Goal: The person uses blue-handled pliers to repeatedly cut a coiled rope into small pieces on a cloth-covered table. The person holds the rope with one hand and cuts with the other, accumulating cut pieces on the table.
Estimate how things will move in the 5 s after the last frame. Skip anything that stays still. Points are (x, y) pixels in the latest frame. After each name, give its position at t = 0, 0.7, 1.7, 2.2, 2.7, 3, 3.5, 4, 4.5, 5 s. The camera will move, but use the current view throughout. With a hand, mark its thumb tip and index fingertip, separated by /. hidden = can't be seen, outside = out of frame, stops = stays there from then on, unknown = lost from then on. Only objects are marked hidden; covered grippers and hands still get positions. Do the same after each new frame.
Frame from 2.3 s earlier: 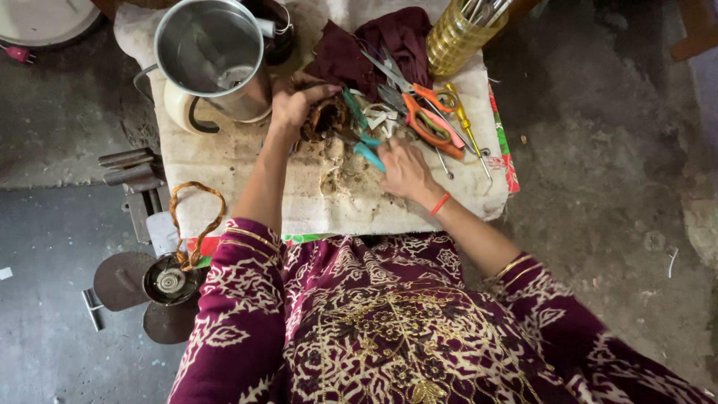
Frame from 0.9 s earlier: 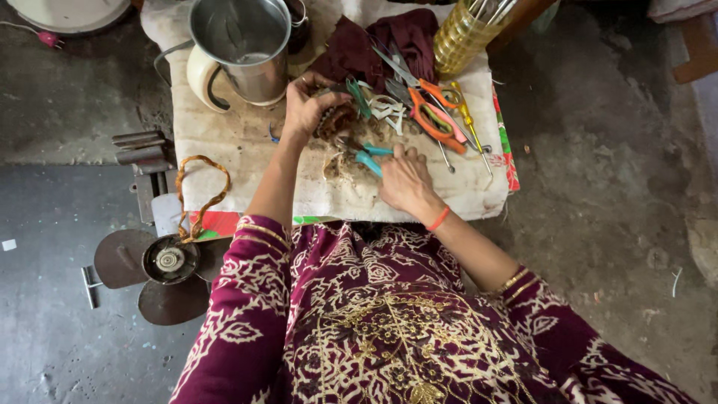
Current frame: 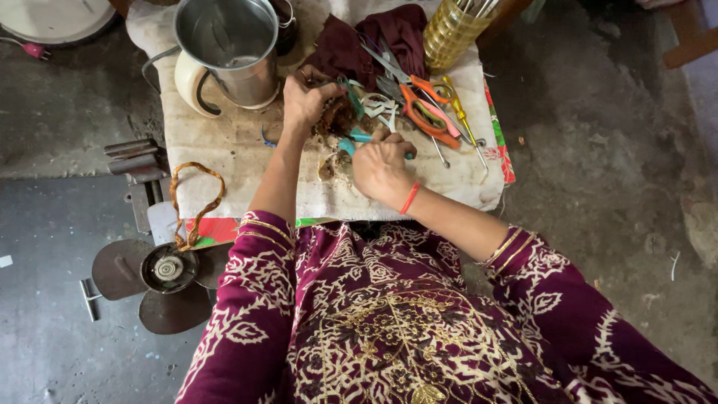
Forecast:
blue-handled pliers: (352, 140) (352, 136) (400, 137) (359, 137) (358, 134) (358, 135) (364, 145) (366, 138) (389, 141) (379, 148)
left hand: (340, 90)/(327, 87) (342, 90)/(327, 82) (334, 81)/(334, 76) (341, 86)/(332, 78) (346, 80)/(322, 70) (344, 82)/(332, 76) (337, 96)/(334, 83) (338, 88)/(333, 79) (336, 81)/(332, 76) (339, 95)/(335, 92)
right hand: (367, 161)/(376, 152) (373, 151)/(376, 152) (417, 163)/(422, 158) (375, 153)/(381, 132) (373, 151)/(379, 126) (368, 149)/(383, 139) (379, 168)/(376, 168) (380, 161)/(377, 159) (403, 154)/(412, 139) (381, 172)/(391, 156)

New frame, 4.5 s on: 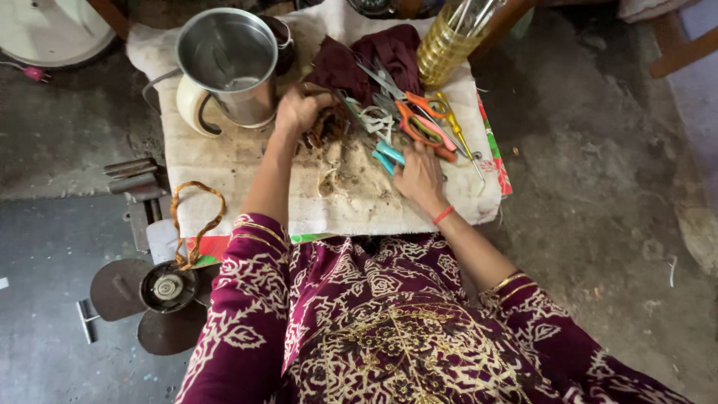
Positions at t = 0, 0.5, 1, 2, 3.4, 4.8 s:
blue-handled pliers: (384, 154) (374, 160) (362, 163) (350, 167) (357, 160) (377, 139)
motor stator with copper windings: (326, 122) (324, 133) (324, 131) (315, 128) (318, 131) (335, 135)
left hand: (331, 98)/(327, 94) (334, 111)/(331, 108) (331, 108)/(329, 103) (311, 101)/(318, 95) (314, 106)/(317, 104) (333, 109)/(331, 104)
right hand: (398, 165)/(406, 151) (377, 184)/(386, 168) (375, 181)/(376, 168) (365, 192)/(367, 177) (373, 186)/(371, 184) (364, 157)/(379, 130)

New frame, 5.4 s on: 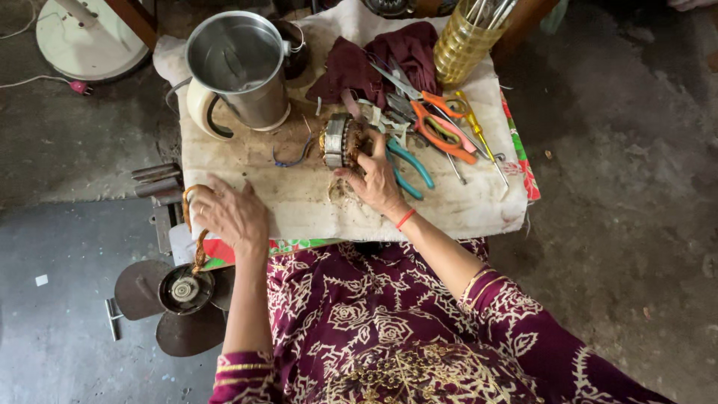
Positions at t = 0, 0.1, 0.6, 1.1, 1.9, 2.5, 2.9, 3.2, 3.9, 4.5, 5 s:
blue-handled pliers: (396, 157) (396, 157) (396, 157) (396, 157) (386, 152) (385, 153) (384, 151) (385, 155) (397, 147) (379, 148) (370, 134)
loop of coiled copper wire: (202, 220) (200, 222) (241, 169) stops
left hand: (245, 184)/(208, 175) (240, 192)/(218, 187) (287, 146)/(271, 131) (341, 149)/(339, 120) (357, 154)/(337, 120) (351, 117)/(338, 110) (347, 120)/(328, 111) (346, 106)/(333, 103) (348, 100)/(337, 97) stops
right hand: (333, 174)/(342, 153) (331, 174)/(340, 152) (324, 177)/(337, 156) (326, 184)/(333, 160) (382, 160)/(396, 145) (378, 167)/(398, 158) (378, 166)/(397, 155) (377, 175)/(394, 166) (398, 154)/(406, 157) (409, 170)/(401, 148) (386, 150)/(394, 135)

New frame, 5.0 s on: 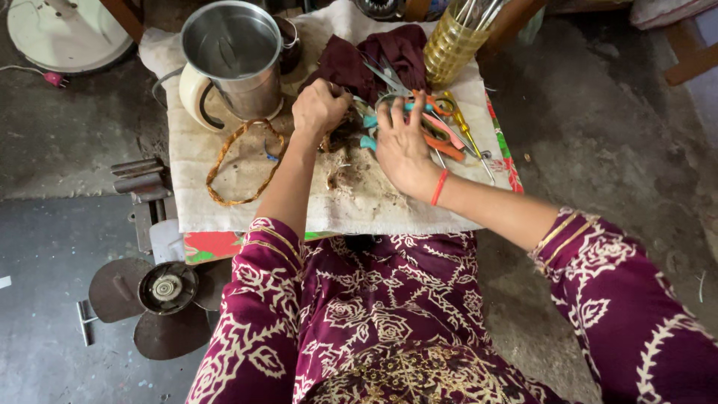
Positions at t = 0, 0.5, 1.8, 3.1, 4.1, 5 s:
blue-handled pliers: (374, 130) (366, 135) (369, 151) (376, 152) (410, 150) (410, 150)
left hand: (348, 95)/(338, 93) (356, 108)/(339, 101) (359, 111)/(344, 102) (365, 110)/(338, 101) (354, 105)/(328, 101) (361, 106)/(333, 99)
right hand: (387, 148)/(395, 134) (399, 154)/(401, 149) (385, 174)/(388, 165) (404, 180)/(393, 164) (348, 171)/(354, 140) (338, 176)/(347, 158)

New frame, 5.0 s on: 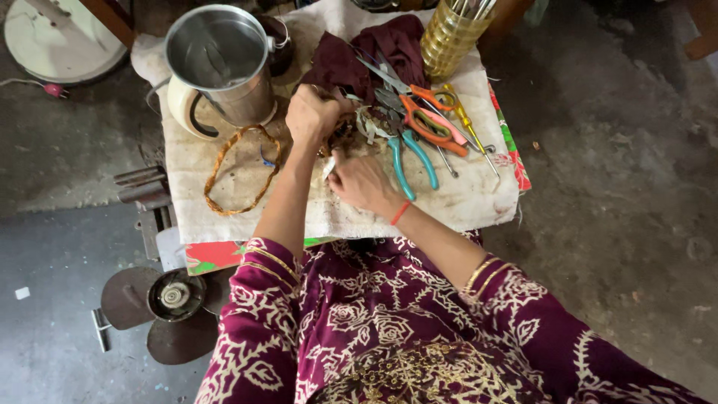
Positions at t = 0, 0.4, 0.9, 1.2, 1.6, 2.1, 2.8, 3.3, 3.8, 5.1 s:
blue-handled pliers: (404, 147) (399, 144) (386, 155) (362, 155) (352, 149) (345, 149) (348, 147) (352, 151) (377, 156) (364, 171)
motor stator with copper windings: (340, 129) (335, 129) (332, 131) (337, 130) (335, 131) (334, 131) (337, 128) (332, 136) (330, 134) (324, 138)
right hand: (333, 177)/(342, 158) (385, 169)/(401, 140) (397, 181)/(389, 173) (375, 169)/(358, 166) (365, 148)/(369, 154) (353, 143)/(359, 150) (349, 143)/(341, 151) (355, 168)/(355, 163) (396, 177)/(383, 168) (375, 193)/(372, 189)

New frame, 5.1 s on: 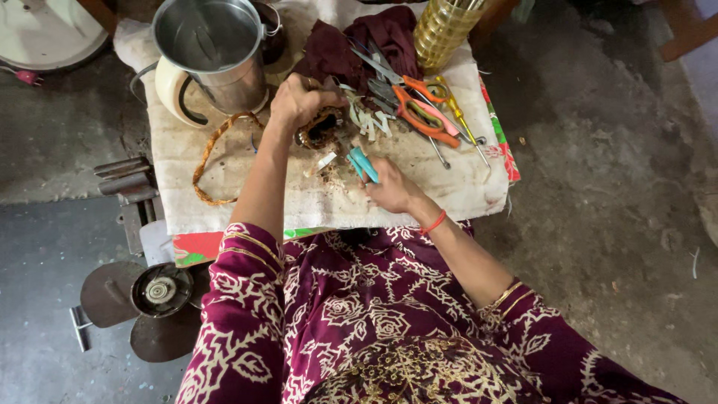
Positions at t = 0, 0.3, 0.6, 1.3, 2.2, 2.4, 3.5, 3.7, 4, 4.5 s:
blue-handled pliers: (359, 160) (361, 151) (362, 149) (375, 125) (353, 119) (346, 120) (350, 135) (351, 132) (371, 144) (376, 138)
left hand: (343, 101)/(322, 93) (338, 93)/(309, 84) (333, 91)/(296, 86) (339, 85)/(307, 86) (342, 87)/(312, 87) (345, 89)/(313, 87) (339, 85)/(310, 87) (341, 85)/(312, 89) (335, 84)/(307, 88) (329, 92)/(314, 89)
right hand: (370, 183)/(367, 179) (389, 176)/(377, 161) (394, 176)/(382, 151) (400, 155)/(396, 139) (380, 145)/(371, 133) (373, 131)/(371, 124) (363, 157)/(380, 151) (374, 161)/(367, 138) (397, 169)/(388, 154) (387, 167)/(376, 167)

